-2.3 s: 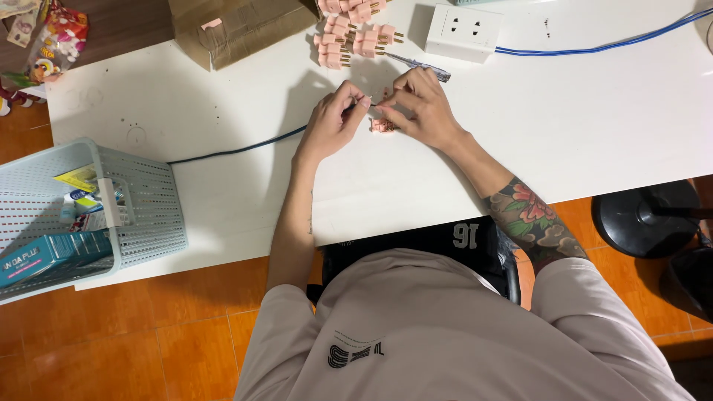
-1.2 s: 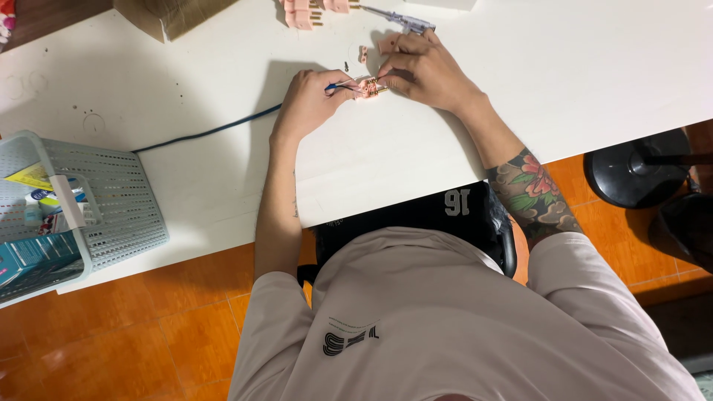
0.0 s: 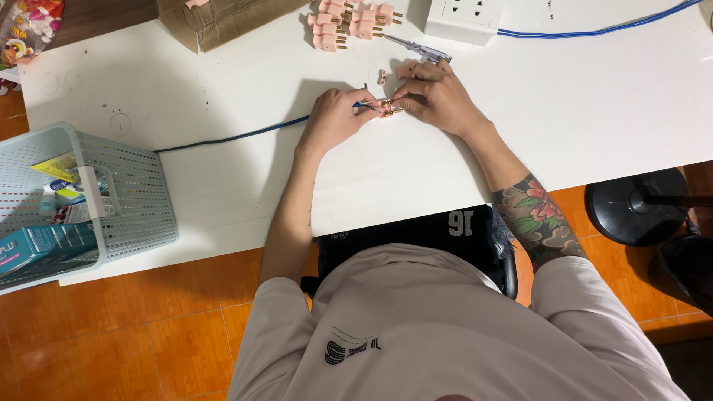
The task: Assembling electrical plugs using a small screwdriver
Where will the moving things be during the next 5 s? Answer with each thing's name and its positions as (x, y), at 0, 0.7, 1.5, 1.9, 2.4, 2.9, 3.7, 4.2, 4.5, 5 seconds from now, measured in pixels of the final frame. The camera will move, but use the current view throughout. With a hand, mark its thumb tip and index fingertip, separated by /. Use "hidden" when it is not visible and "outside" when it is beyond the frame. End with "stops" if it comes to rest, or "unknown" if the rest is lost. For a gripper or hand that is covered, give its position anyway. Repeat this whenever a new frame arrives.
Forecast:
left hand: (376, 110)/(377, 109) (372, 103)/(379, 102) (370, 102)/(379, 101) (381, 110)/(365, 102) (365, 96)/(360, 105) (369, 97)/(365, 110) (385, 123)/(376, 100) (375, 111)/(377, 106) (375, 112)/(376, 109) (374, 114)/(373, 114)

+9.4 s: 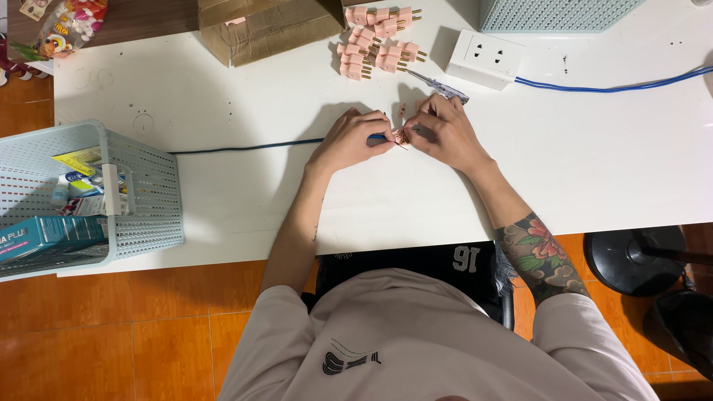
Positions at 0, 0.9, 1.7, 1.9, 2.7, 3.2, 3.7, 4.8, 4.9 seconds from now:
left hand: (390, 144)/(385, 144) (390, 143)/(386, 143) (390, 144)/(386, 143) (390, 145)/(388, 142) (391, 146)/(392, 138) (391, 144)/(390, 129) (396, 142)/(397, 138) (402, 139)/(397, 141) (403, 138)/(396, 141)
right hand: (403, 132)/(407, 125) (401, 134)/(410, 127) (401, 132)/(410, 127) (401, 135)/(406, 128) (402, 133)/(410, 127) (417, 121)/(418, 110) (409, 146)/(411, 135) (411, 144)/(413, 135) (410, 139)/(413, 131)

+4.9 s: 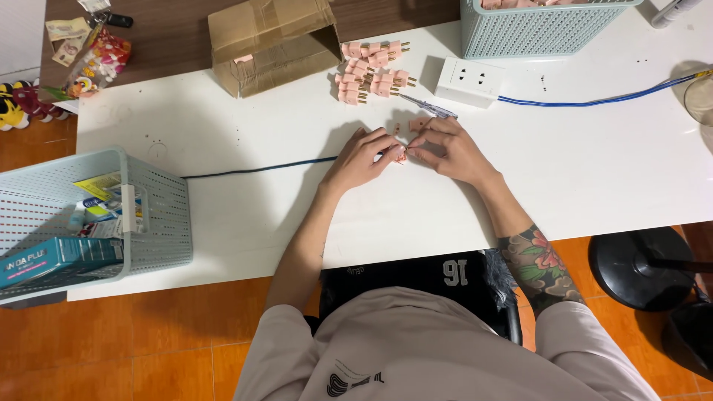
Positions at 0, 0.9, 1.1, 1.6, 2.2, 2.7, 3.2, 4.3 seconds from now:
left hand: (402, 152)/(396, 156) (400, 146)/(394, 156) (397, 148)/(393, 154) (392, 166)/(393, 160) (398, 159)/(398, 159) (397, 157)/(392, 156) (395, 160)/(392, 156) (401, 163)/(398, 156)

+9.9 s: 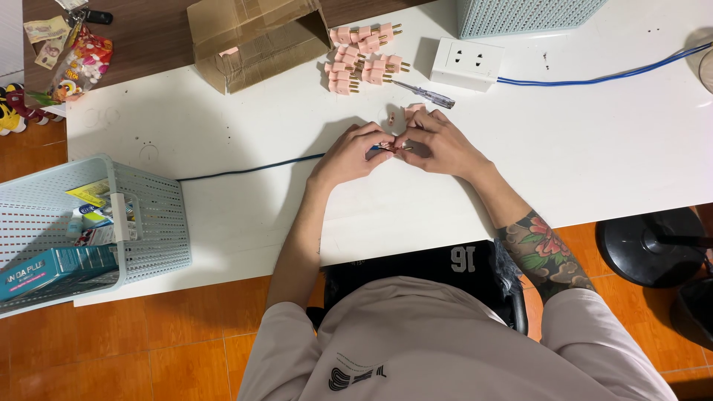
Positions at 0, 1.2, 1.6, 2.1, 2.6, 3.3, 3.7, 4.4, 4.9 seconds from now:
small clear-handled screwdriver: (427, 95) (427, 95) (427, 95) (427, 95) (427, 95) (427, 97) (451, 93) (434, 103) (424, 117)
left hand: (390, 156)/(394, 146) (390, 157)/(394, 147) (391, 156)/(395, 145) (391, 156)/(395, 147) (391, 156)/(397, 124) (393, 125)/(393, 111) (402, 154)/(402, 138) (400, 154)/(393, 148) (401, 156)/(393, 147)
right hand: (396, 155)/(399, 145) (397, 153)/(401, 146) (397, 153)/(401, 145) (396, 155)/(401, 145) (398, 155)/(400, 145) (430, 104)/(436, 94) (438, 93)/(444, 89) (436, 106)/(446, 70) (427, 120)/(428, 88)

